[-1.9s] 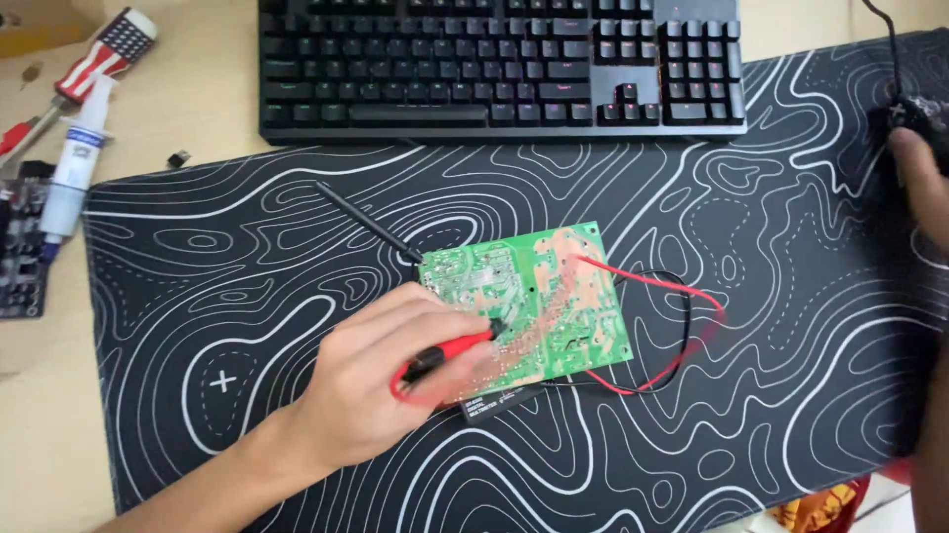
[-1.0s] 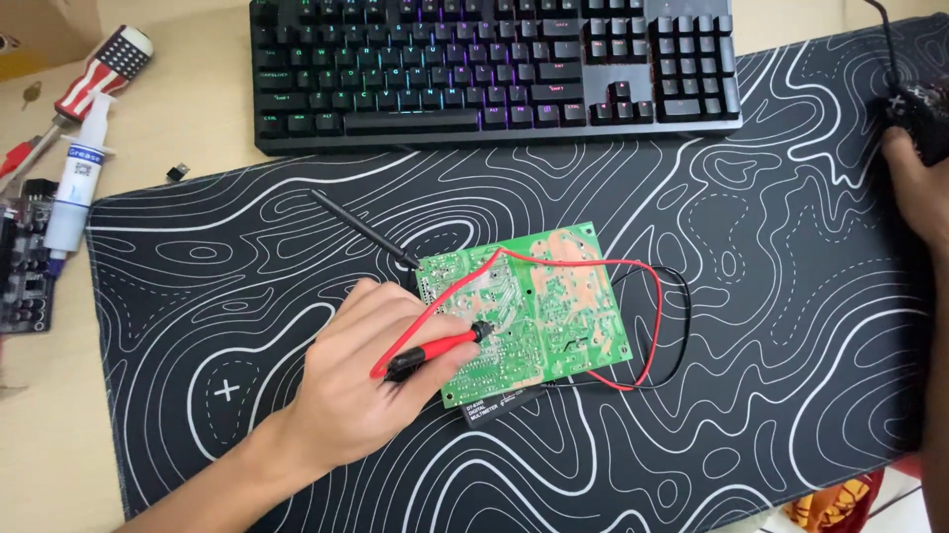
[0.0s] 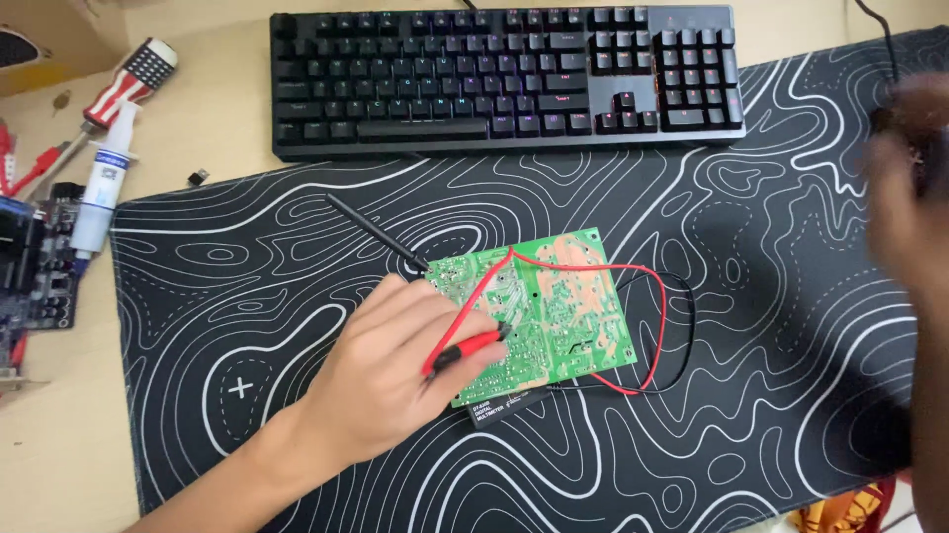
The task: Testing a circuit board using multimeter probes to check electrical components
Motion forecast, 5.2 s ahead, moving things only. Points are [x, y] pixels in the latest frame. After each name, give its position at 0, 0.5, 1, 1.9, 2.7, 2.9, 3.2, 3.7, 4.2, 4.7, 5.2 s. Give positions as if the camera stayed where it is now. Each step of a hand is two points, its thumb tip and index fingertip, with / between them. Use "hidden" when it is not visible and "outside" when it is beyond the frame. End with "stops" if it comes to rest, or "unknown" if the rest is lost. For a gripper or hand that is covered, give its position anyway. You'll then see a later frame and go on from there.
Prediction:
red multimeter probe: [470, 345] [585, 334] [647, 268] [620, 290] [610, 293] [606, 297] stops
thin black probe: [377, 232] [377, 232] [377, 232] [369, 234] [370, 231] [371, 228] [379, 220] [406, 206] [393, 208] [391, 222] [392, 211]
left hand: [504, 352]/[489, 327] [578, 332]/[539, 337] [388, 227]/[309, 151] [420, 243]/[441, 250] [419, 250]/[441, 252] [420, 251]/[441, 250] [425, 248]/[443, 250] [438, 238]/[455, 247] [431, 241]/[450, 245] [433, 252]/[454, 254] [429, 248]/[450, 244]
right hand: [830, 181]/[838, 148] [587, 339]/[564, 297] [634, 272]/[615, 272] [618, 302]/[589, 287] [617, 300]/[575, 287] stops

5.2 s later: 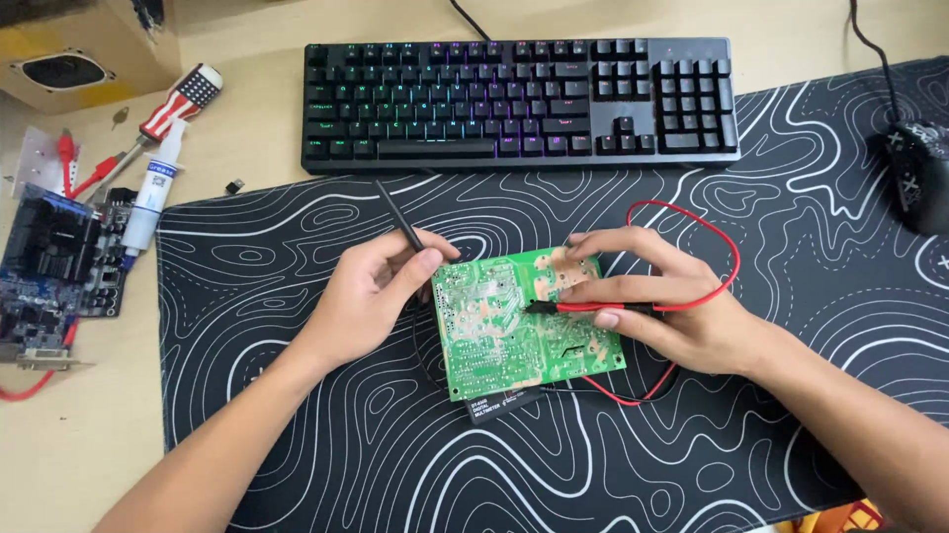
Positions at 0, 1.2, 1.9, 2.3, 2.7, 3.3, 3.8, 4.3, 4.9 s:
red multimeter probe: [590, 306] [595, 318] [612, 292] [617, 279] [638, 262] [625, 268] [616, 272] [609, 279] [907, 134]
green circuit board: [526, 321] [525, 321] [525, 322] [527, 324] [526, 321] [528, 319] [527, 320] [527, 319] [539, 300]
right hand: [601, 314]/[563, 297] [606, 320]/[569, 315] [628, 280]/[598, 279] [635, 263]/[605, 260] [656, 253]/[632, 258] [632, 277]/[600, 274] [622, 282]/[593, 274] [619, 293]/[585, 273] [865, 136]/[907, 86]

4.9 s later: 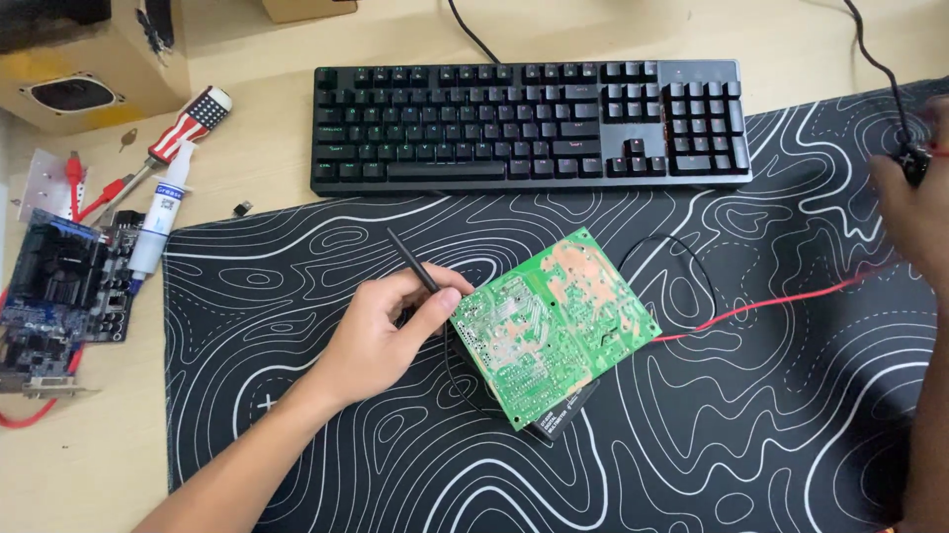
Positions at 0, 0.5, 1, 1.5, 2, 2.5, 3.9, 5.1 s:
red multimeter probe: [919, 157] [922, 166] [923, 170] [921, 173] [896, 169] [679, 279] [639, 313] [643, 314]
green circuit board: [553, 329] [555, 327] [554, 327] [555, 328] [553, 328] [549, 347] [542, 342] [542, 344]
right hand: [877, 158]/[918, 109] [851, 186]/[901, 136] [846, 190]/[902, 144] [844, 190]/[897, 144] [815, 168]/[852, 121] [695, 286]/[649, 263] [638, 329]/[613, 304] [644, 324]/[620, 308]

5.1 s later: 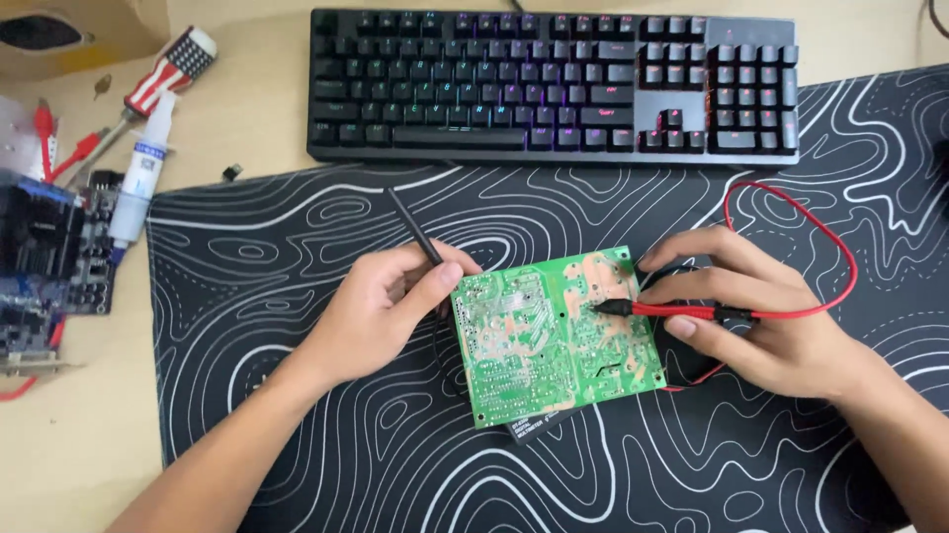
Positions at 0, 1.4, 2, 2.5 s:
thin black probe: [418, 234] [424, 249] [420, 236] [397, 254]
left hand: [457, 271]/[479, 278] [462, 277]/[490, 276] [456, 270]/[485, 267] [446, 274]/[416, 183]

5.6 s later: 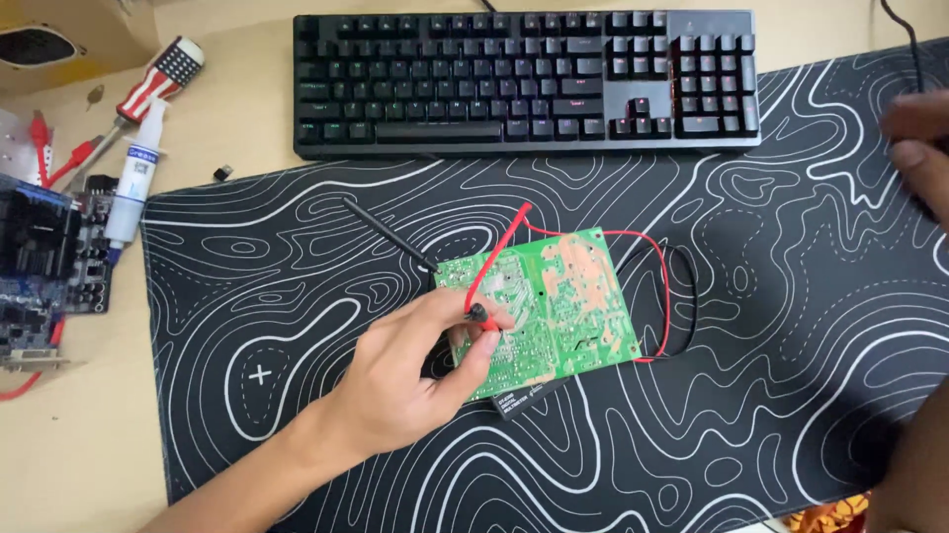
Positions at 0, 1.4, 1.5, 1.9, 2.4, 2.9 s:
red multimeter probe: [483, 320] [651, 284] [647, 288] [645, 284] [629, 279] [614, 285]
left hand: [491, 341]/[493, 317] [414, 252]/[398, 200] [422, 258]/[417, 220] [437, 269]/[446, 268] stops
right hand: [889, 154]/[870, 121] [670, 290]/[645, 275] [664, 295]/[642, 279] [648, 299]/[636, 279] [653, 286]/[628, 274] [647, 289]/[614, 280]

